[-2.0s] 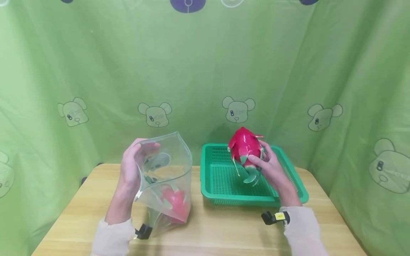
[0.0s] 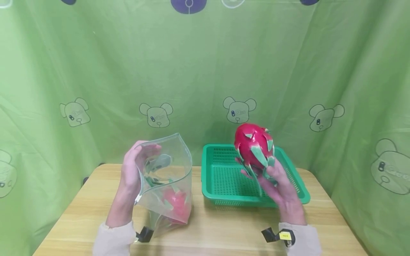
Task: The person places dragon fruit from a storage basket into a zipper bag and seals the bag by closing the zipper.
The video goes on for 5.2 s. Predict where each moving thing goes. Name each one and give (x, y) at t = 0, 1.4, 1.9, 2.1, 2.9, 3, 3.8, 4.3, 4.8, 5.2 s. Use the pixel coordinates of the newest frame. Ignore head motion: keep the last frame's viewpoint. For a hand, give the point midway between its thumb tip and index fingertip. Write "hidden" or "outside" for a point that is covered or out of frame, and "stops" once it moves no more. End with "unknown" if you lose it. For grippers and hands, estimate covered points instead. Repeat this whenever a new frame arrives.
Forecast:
red dragon fruit: (254, 148) (254, 155) (261, 153) (260, 154) (268, 151) (267, 151) (259, 151) (257, 151) (256, 149) (255, 147)
right hand: (268, 151) (278, 160) (292, 156) (283, 158) (290, 160) (290, 159) (283, 156) (283, 153) (286, 149) (286, 145)

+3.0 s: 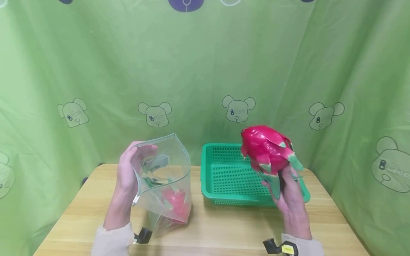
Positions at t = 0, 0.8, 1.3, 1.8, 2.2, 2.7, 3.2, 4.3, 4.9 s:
red dragon fruit: (267, 150) (258, 150) (256, 150) (256, 148) (254, 146) (250, 143) (244, 141) (225, 136) (216, 134)
right hand: (289, 158) (283, 154) (283, 152) (285, 148) (285, 144) (279, 141) (273, 139) (254, 132) (246, 130)

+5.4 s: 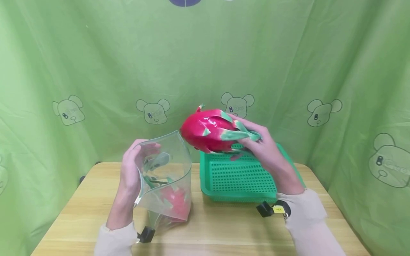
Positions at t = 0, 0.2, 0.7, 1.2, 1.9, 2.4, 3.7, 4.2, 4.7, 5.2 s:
clear plastic zipper bag: (166, 181) (165, 181) (166, 182) (167, 183) (166, 186) (166, 186) (167, 189) stops
red dragon fruit: (211, 132) (208, 132) (200, 135) (191, 139) (184, 147) (181, 149) (172, 166) (170, 170) (169, 173) (174, 179)
right hand: (241, 126) (239, 126) (232, 128) (221, 130) (213, 136) (210, 137) (191, 150) (187, 155) (184, 159) (184, 160)

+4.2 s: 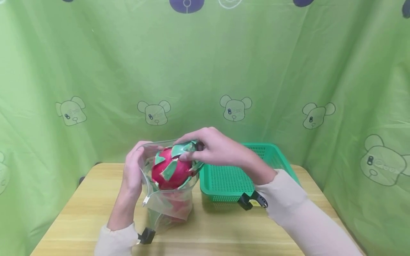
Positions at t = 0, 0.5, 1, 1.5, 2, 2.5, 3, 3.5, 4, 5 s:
red dragon fruit: (173, 167) (172, 171) (176, 177) (178, 182) (182, 191) (181, 195) (177, 199) stops
right hand: (188, 153) (186, 157) (185, 159) (183, 163) (185, 176) (183, 178) (177, 180) (179, 177) (188, 155) (190, 150)

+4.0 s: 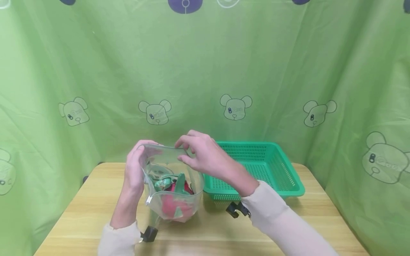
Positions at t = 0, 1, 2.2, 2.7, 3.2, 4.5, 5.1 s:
clear plastic zipper bag: (172, 185) (170, 184) (169, 175) (171, 176) (172, 176) (175, 178) (176, 178)
red dragon fruit: (177, 199) (177, 199) (173, 190) (175, 190) (173, 186) stops
left hand: (161, 145) (163, 147) (161, 161) (160, 176) (155, 167) (172, 164) (172, 164)
right hand: (188, 154) (190, 149) (198, 133) (201, 135) (208, 140) (204, 148) (204, 155)

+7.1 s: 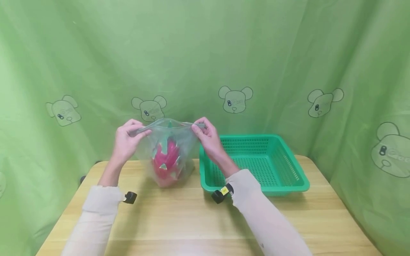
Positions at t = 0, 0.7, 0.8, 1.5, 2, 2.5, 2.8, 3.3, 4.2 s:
clear plastic zipper bag: (168, 152) (168, 172) (168, 173) (172, 186) (170, 180) stops
red dragon fruit: (167, 161) (166, 179) (167, 182) (171, 193) (168, 185) (164, 178) stops
left hand: (161, 131) (166, 163) (168, 168) (172, 199) (172, 194) (169, 187) (168, 189) (170, 190) (154, 193)
right hand: (204, 126) (207, 149) (207, 153) (197, 194) (197, 191) (194, 196) (197, 204) (200, 204) (205, 204)

